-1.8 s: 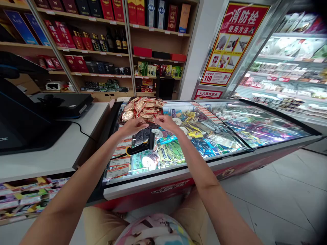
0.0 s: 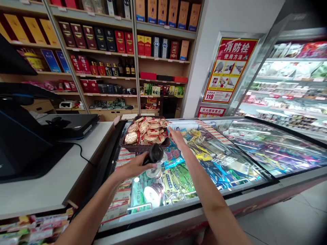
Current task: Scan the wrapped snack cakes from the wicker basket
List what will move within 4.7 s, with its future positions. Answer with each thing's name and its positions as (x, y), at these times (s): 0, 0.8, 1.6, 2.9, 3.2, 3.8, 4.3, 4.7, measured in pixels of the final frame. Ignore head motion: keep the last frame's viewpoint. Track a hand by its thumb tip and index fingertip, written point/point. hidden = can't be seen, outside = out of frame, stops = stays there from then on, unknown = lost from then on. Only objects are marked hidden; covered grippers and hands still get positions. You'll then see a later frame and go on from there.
black handheld barcode scanner: (153, 155) (142, 118) (154, 124) (140, 116) (149, 122) (155, 126) (146, 121) (146, 121)
wrapped round snack cake: hidden hidden (171, 115) (177, 118) stops
wrapped round snack cake: hidden hidden hidden (153, 124) (165, 121) (173, 126) (183, 129) (192, 132)
left hand: (156, 165)/(155, 159) (144, 121)/(143, 126) (157, 126)/(150, 133) (143, 118)/(140, 124) (150, 124)/(146, 130) (156, 129)/(150, 135) (148, 123)/(142, 131) (148, 122)/(143, 130)

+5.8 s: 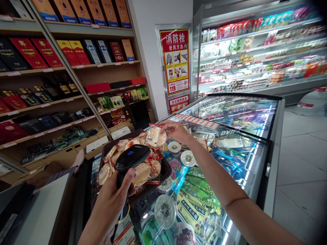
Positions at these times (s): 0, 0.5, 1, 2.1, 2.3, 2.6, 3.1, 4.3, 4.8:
black handheld barcode scanner: (131, 161) (115, 163) (120, 162) (139, 163) (134, 161) (120, 163) (126, 162) (109, 161) (116, 160)
wrapped round snack cake: hidden hidden (147, 161) (165, 147) (171, 143) (173, 145) (175, 150) stops
left hand: (135, 167)/(133, 184) (123, 170)/(118, 186) (127, 167)/(124, 181) (143, 171)/(136, 189) (138, 168)/(133, 187) (127, 168)/(123, 186) (132, 169)/(127, 185) (117, 166)/(114, 181) (123, 166)/(120, 179)
right hand: (162, 135)/(160, 134) (182, 132)/(182, 132) (138, 163)/(151, 164) (165, 134)/(163, 133) (174, 131)/(171, 128) (176, 132)/(178, 133) (150, 177)/(156, 162) (182, 130)/(185, 128) (150, 152)/(155, 155)

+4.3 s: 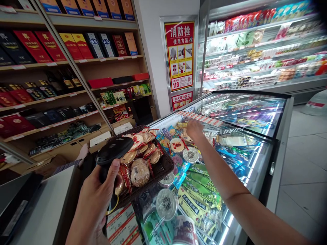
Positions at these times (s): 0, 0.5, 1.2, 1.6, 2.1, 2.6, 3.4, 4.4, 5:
black handheld barcode scanner: (113, 153) (120, 152) (143, 156) (138, 155) (125, 153) (131, 154) (133, 155) (119, 155) (128, 154)
wrapped round snack cake: (152, 154) (152, 154) (167, 139) (179, 136) hidden hidden hidden hidden hidden
left hand: (121, 158)/(118, 172) (127, 158)/(124, 171) (147, 163)/(141, 175) (141, 162)/(135, 177) (130, 159)/(127, 171) (135, 160)/(130, 175) (137, 161)/(132, 175) (125, 161)/(120, 174) (132, 160)/(127, 177)
right hand: (185, 126)/(188, 124) (152, 147)/(157, 150) (165, 127)/(166, 127) (180, 127)/(178, 127) (154, 147)/(162, 147) (156, 160)/(155, 148) (159, 144)/(156, 146) unknown

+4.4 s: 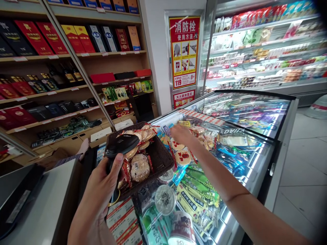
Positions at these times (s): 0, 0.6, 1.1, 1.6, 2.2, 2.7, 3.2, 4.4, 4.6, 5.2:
black handheld barcode scanner: (121, 149) (129, 149) (140, 151) (116, 147) (124, 147) (130, 147) (124, 147) (125, 148) (132, 148) (130, 147)
wrapped round snack cake: (140, 167) (144, 160) (163, 137) hidden hidden hidden hidden hidden hidden hidden
wrapped round snack cake: hidden hidden hidden (149, 133) (150, 134) (156, 133) hidden hidden hidden hidden
wrapped round snack cake: hidden hidden hidden hidden hidden hidden (150, 132) (150, 131) (153, 130) (173, 129)
left hand: (127, 155)/(121, 168) (133, 155)/(128, 171) (141, 155)/(136, 170) (122, 152)/(118, 166) (129, 151)/(125, 165) (133, 152)/(131, 165) (129, 152)/(123, 165) (130, 150)/(125, 167) (136, 151)/(131, 166) (134, 151)/(131, 164)

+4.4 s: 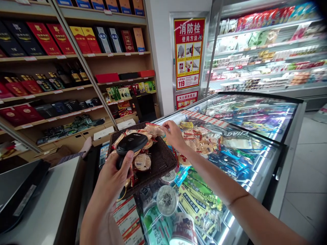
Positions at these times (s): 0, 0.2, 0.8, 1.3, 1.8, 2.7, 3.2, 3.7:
black handheld barcode scanner: (130, 146) (137, 146) (135, 145) (127, 145) (131, 146) (140, 146) (144, 147) (126, 146)
wrapped round snack cake: (155, 130) (157, 130) (177, 129) hidden hidden hidden hidden hidden
wrapped round snack cake: (143, 162) (143, 162) (143, 162) (143, 162) (149, 152) (171, 131) (169, 135) hidden
left hand: (135, 148)/(130, 165) (141, 149)/(135, 164) (139, 149)/(135, 162) (131, 149)/(126, 166) (135, 150)/(130, 167) (141, 151)/(138, 165) (147, 151)/(140, 167) (130, 149)/(125, 164)
right hand: (161, 128)/(162, 129) (165, 124)/(166, 128) (180, 123)/(181, 124) (152, 149)/(154, 148) (150, 153)/(151, 150) (171, 129)/(173, 126) (167, 133)/(168, 132) (193, 124)/(194, 121)

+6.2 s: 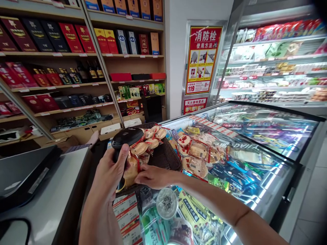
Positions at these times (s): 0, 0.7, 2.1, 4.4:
black handheld barcode scanner: (126, 141) (140, 145) (134, 142) (132, 140)
wrapped round snack cake: (131, 171) (167, 137) hidden hidden
left hand: (129, 144)/(127, 157) (145, 150)/(136, 162) (139, 145)/(133, 160) (135, 144)/(132, 156)
right hand: (136, 181)/(137, 187) (172, 133)/(174, 132) (162, 151)/(158, 149) (159, 145)/(160, 144)

